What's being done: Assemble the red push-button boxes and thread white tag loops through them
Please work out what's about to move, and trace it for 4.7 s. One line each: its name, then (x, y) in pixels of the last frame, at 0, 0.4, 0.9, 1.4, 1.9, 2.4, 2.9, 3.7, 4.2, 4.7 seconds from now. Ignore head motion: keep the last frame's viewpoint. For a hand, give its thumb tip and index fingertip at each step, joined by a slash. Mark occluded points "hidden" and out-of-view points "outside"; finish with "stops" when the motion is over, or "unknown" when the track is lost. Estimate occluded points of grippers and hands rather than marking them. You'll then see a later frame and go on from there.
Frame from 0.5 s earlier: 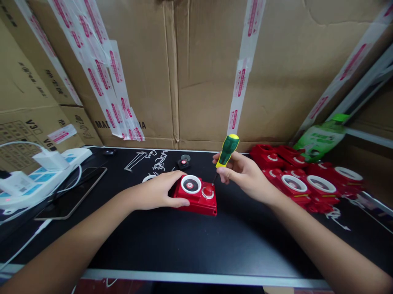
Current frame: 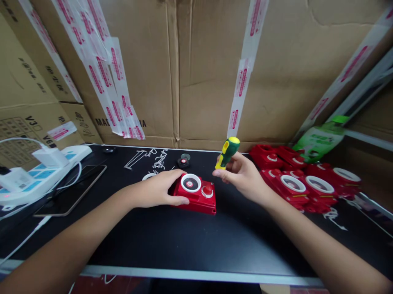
left hand: (190, 204)/(192, 181) (190, 204)/(192, 181) (190, 204)/(191, 181) (183, 211)/(191, 173) (186, 207)/(192, 176) (185, 207)/(191, 174) (188, 202)/(192, 174) (189, 200)/(192, 176) stops
right hand: (212, 173)/(218, 161) (217, 170)/(215, 163) (221, 167)/(215, 157) (217, 171)/(215, 161) (214, 175)/(220, 163) (220, 171)/(217, 161) (219, 171)/(217, 159) (227, 167)/(217, 157) (216, 172)/(224, 160) (225, 173)/(219, 164)

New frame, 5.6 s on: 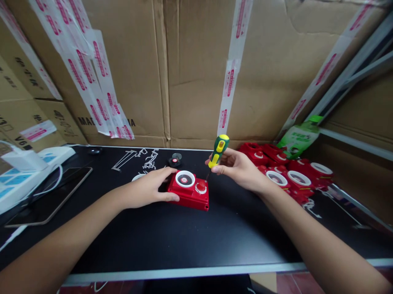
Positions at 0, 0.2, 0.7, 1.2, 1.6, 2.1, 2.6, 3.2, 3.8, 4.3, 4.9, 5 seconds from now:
green and yellow screwdriver: (217, 153) (214, 152) (220, 152) (217, 151) (219, 152) (215, 150) (217, 152) (215, 150) (215, 153) (234, 138) (239, 140) (238, 140)
red push-button box with white ring: (190, 190) (189, 191) (189, 191) (189, 190) (189, 190) (189, 191) (189, 190) (193, 192) (194, 194) (191, 200) stops
left hand: (180, 199)/(183, 175) (180, 199)/(182, 175) (180, 201)/(182, 176) (180, 201)/(181, 176) (179, 200)/(182, 175) (180, 202)/(183, 177) (181, 200)/(183, 175) (190, 206)/(179, 185) (186, 208)/(186, 184) (172, 185)/(176, 170) (160, 167)/(165, 167) (163, 169)/(166, 169)
right hand: (209, 169)/(210, 161) (202, 169)/(209, 159) (211, 168)/(206, 161) (203, 168)/(207, 159) (208, 168)/(207, 162) (206, 168)/(209, 162) (206, 167)/(208, 161) (200, 161)/(212, 161) (206, 166)/(205, 160) (229, 142)/(225, 141) (235, 140)/(230, 141) (233, 141)/(228, 142)

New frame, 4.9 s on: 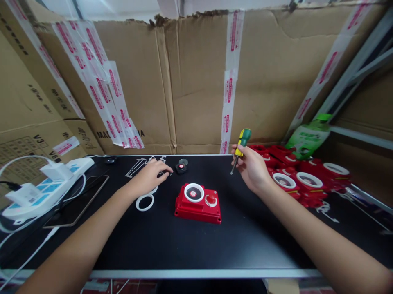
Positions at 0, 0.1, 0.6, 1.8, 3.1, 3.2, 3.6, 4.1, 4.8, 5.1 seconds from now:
green and yellow screwdriver: (241, 145) (240, 145) (237, 146) (225, 202) (223, 195) (222, 199) (217, 203) (217, 198) (220, 186) (243, 158)
red push-button box with white ring: (198, 204) (198, 204) (198, 204) (198, 204) (194, 194) (194, 194) (194, 191) (192, 189) stops
small silver screw: hidden hidden hidden (194, 191) hidden hidden hidden hidden (207, 188) (208, 191)
left hand: (169, 173)/(173, 173) (171, 175)/(174, 175) (169, 177)/(171, 177) (192, 190)/(193, 187) (193, 206)/(192, 184) (193, 206)/(192, 184) (192, 203)/(193, 184) (192, 200)/(191, 180) stops
right hand: (237, 145)/(232, 146) (235, 146)/(231, 147) (233, 148)/(230, 151) (201, 201)/(196, 194) (220, 199)/(212, 196) (220, 200)/(212, 198) (220, 196)/(212, 198) (221, 193)/(206, 192) (217, 188)/(206, 185) (222, 156)/(223, 165)

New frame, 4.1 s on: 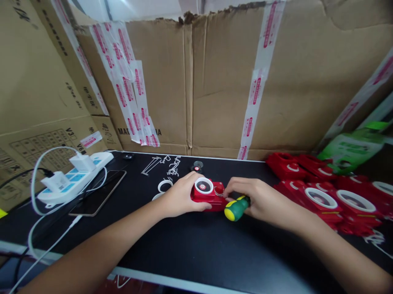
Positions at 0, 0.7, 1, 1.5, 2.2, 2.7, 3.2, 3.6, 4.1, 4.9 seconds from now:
green and yellow screwdriver: (238, 207) (242, 195) (276, 167) (268, 172) (257, 171) (229, 168) (233, 169) (235, 168) (244, 170) (244, 171)
left hand: (209, 206)/(209, 184) (208, 203)/(206, 180) (209, 203)/(206, 182) (209, 204)/(205, 186) (208, 205)/(204, 186) (208, 205)/(204, 184) (208, 206)/(204, 185) (206, 206)/(206, 183) (207, 206)/(206, 184) (198, 202)/(204, 178)
right hand: (242, 202)/(225, 200) (238, 197)/(226, 192) (250, 162)/(248, 172) (239, 169)/(246, 181) (229, 173)/(236, 180) (228, 187)/(224, 182) (224, 191)/(226, 182) (234, 176)/(225, 171) (236, 180)/(235, 167) (240, 176)/(236, 163)

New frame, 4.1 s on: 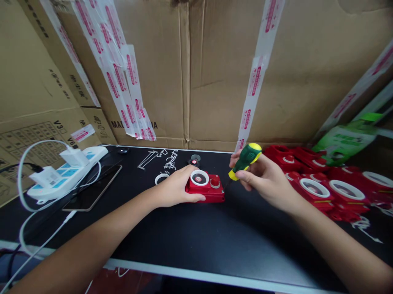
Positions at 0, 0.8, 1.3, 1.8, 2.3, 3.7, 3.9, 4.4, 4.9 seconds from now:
left hand: (205, 199)/(204, 177) (196, 195)/(202, 172) (191, 190)/(201, 174) (191, 190)/(201, 175) (191, 188)/(201, 176) (194, 191)/(201, 178) stops
right hand: (234, 172)/(234, 159) (239, 168)/(235, 155) (239, 170)/(234, 153) (234, 173)/(233, 164) (247, 168)/(234, 152) (235, 175)/(241, 162) (243, 174)/(239, 158) (238, 174)/(247, 158) (234, 174)/(240, 162)

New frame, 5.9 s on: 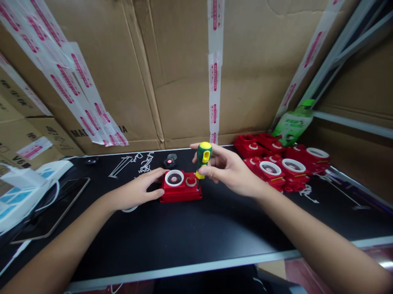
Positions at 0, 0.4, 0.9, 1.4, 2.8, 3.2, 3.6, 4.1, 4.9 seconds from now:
green and yellow screwdriver: (203, 161) (203, 161) (204, 163) (208, 150) (217, 174) (204, 168) (206, 169) (203, 166) (212, 164)
red push-button box with white ring: (181, 186) (181, 186) (183, 186) (182, 186) (185, 195) (175, 185) stops
left hand: (167, 189)/(174, 174) (166, 189)/(174, 174) (166, 190)/(173, 173) (167, 190)/(175, 175) (135, 169)/(139, 170) (138, 176)/(142, 175) (140, 177)/(140, 177) (140, 176)/(139, 178) (188, 173)/(185, 169)
right hand: (196, 172)/(194, 155) (195, 173)/(202, 160) (196, 176)/(204, 162) (204, 155)/(200, 145) (212, 192)/(205, 177) (200, 173)/(196, 169) (197, 174)/(195, 173) (198, 170)/(195, 166) (191, 171)/(191, 171)

